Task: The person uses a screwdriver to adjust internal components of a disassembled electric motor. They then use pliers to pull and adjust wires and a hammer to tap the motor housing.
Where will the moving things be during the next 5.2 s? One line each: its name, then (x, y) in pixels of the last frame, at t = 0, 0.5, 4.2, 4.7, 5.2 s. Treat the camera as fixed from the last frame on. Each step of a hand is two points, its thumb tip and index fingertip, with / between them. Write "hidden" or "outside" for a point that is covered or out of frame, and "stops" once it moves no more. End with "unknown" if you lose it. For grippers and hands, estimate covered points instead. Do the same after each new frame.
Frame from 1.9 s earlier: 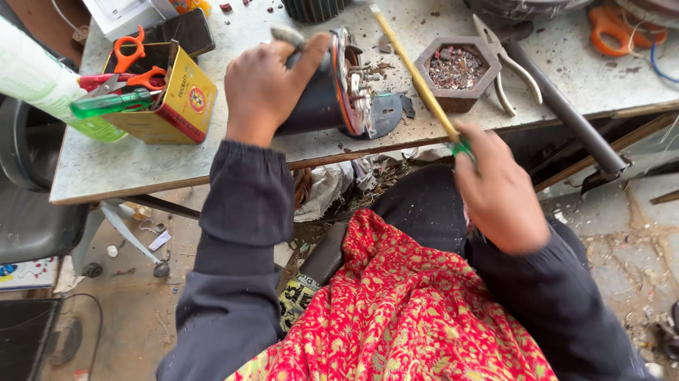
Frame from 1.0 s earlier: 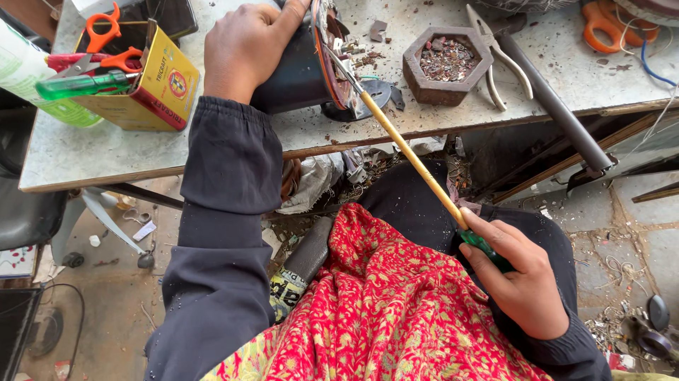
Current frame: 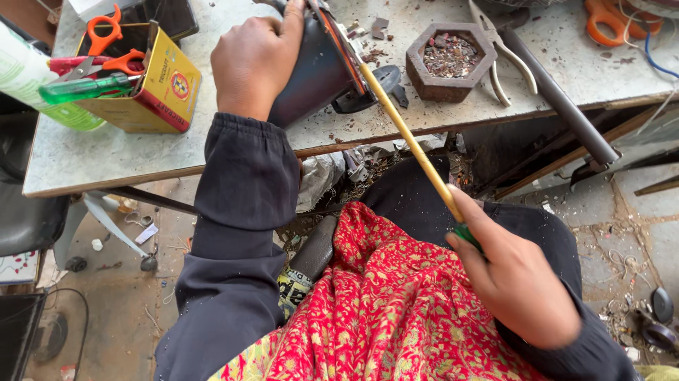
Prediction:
dark cylindrical motor housing: (312, 66) (332, 71) hidden hidden hidden
long yellow screwdriver with green handle: (412, 143) (387, 130) (442, 151) (473, 183) (476, 181)
left hand: (298, 5)/(285, 42) (313, 14)/(301, 53) unknown
right hand: (450, 242)/(456, 190) (384, 216)/(391, 175) (460, 253)/(462, 233) (482, 267)/(481, 253) (484, 265)/(484, 251)

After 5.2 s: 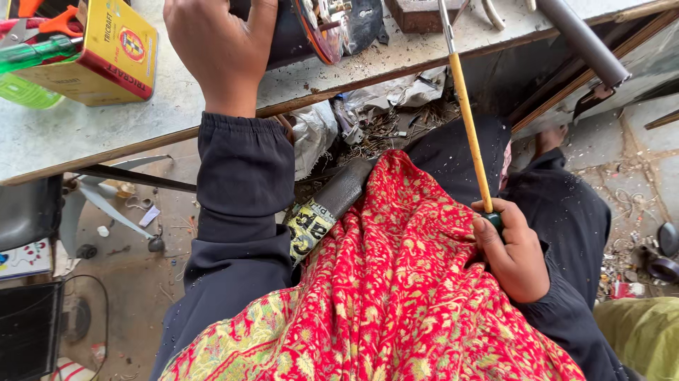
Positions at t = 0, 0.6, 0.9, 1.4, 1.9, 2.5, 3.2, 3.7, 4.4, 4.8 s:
dark cylindrical motor housing: hidden (290, 12) (288, 11) (292, 19) (292, 8) outside outside outside outside outside
long yellow screwdriver with green handle: (470, 132) (459, 142) (446, 142) (516, 116) (620, 143) (410, 131) (411, 127) (409, 136) (394, 115) (397, 115)
right hand: (479, 221)/(480, 207) (470, 220)/(471, 206) (468, 228)/(467, 212) (500, 229)/(506, 208) (471, 200)/(480, 182) (481, 237)/(475, 172) (446, 245)/(450, 179) (435, 237)/(437, 176) (441, 229)/(448, 175) (429, 216)/(436, 167)

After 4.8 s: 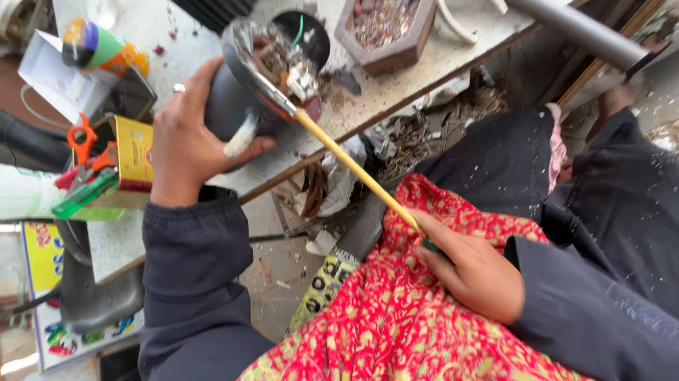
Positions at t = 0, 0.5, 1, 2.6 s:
dark cylindrical motor housing: (257, 83) (253, 86) (242, 94) (233, 87)
long yellow screwdriver with green handle: (359, 173) (396, 139) (532, 67) outside
hammer with dark metal handle: (573, 26) (573, 26) (573, 26) (457, 18)
left hand: (276, 142)/(220, 62) (277, 137)/(220, 60) (270, 141)/(211, 68) (251, 101)/(197, 78)
right hand: (419, 255)/(413, 206) (443, 231)/(440, 195) (559, 167)/(578, 124) (523, 27)/outside

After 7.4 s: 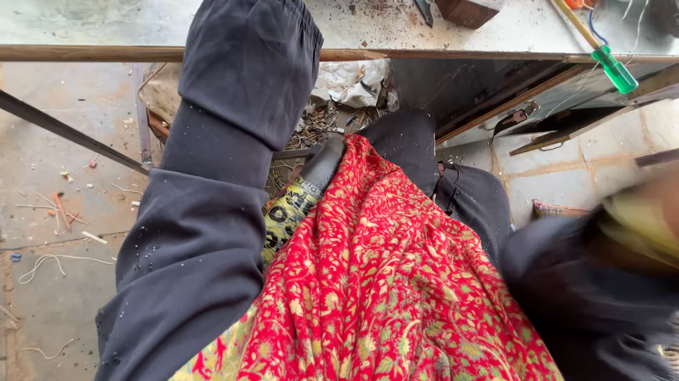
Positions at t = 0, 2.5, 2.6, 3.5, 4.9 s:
hammer with dark metal handle: hidden (594, 73) (601, 77) (505, 58) outside
right hand: (540, 35)/(531, 42) (567, 84)/(607, 56) (572, 88)/(607, 59) (494, 81)/(507, 44) (618, 15)/outside

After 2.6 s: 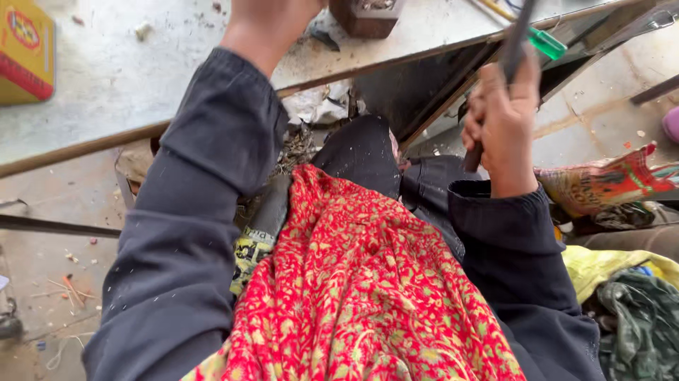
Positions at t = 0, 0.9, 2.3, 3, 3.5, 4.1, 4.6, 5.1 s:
hammer with dark metal handle: (511, 58) (420, 60) outside outside outside outside (482, 14) (409, 44)
right hand: (485, 77)/(514, 38) (411, 86)/(418, 45) (499, 2)/outside (513, 23)/(517, 24) (513, 22)/(516, 10) (468, 43)/outside (453, 53)/outside (416, 97)/(425, 55)

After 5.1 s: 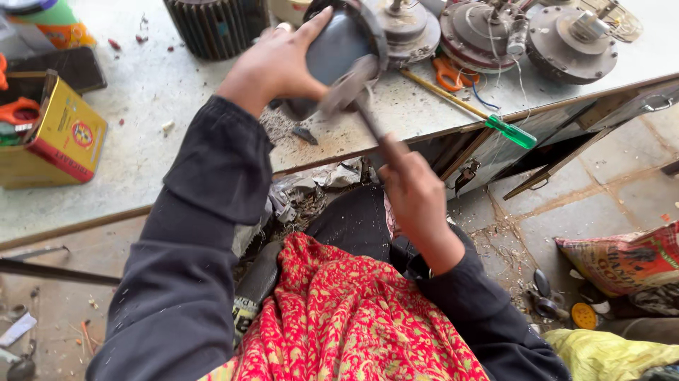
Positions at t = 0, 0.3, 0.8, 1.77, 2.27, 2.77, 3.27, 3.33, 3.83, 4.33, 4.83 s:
dark cylindrical motor housing: (337, 51) (345, 45) (341, 54) (343, 46) (338, 50) (341, 47) (336, 49) (337, 50) (342, 62) (341, 50) (360, 38)
hammer with dark metal handle: (377, 132) (403, 103) (423, 114) (450, 118) (450, 118) (450, 118) (450, 118) (450, 118) (450, 118) (450, 118) (433, 117)
left hand: (333, 102)/(327, 4) (331, 96)/(328, 5) (327, 98)/(328, 7) (342, 89)/(325, 7) (332, 88)/(321, 7) (340, 83)/(323, 7) (335, 80)/(321, 19) (334, 79)/(322, 19) (340, 89)/(327, 38) (341, 79)/(328, 17) (361, 76)/outside
right hand: (388, 171)/(391, 140) (397, 142)/(398, 105) (418, 141)/(433, 107) (382, 45)/(391, 45) (395, 80)/(392, 70) (391, 83)/(387, 78) (382, 105)/(383, 76) (381, 106)/(383, 76) (395, 106)/(398, 93) (407, 110)/(406, 96) (443, 142)/(449, 113)

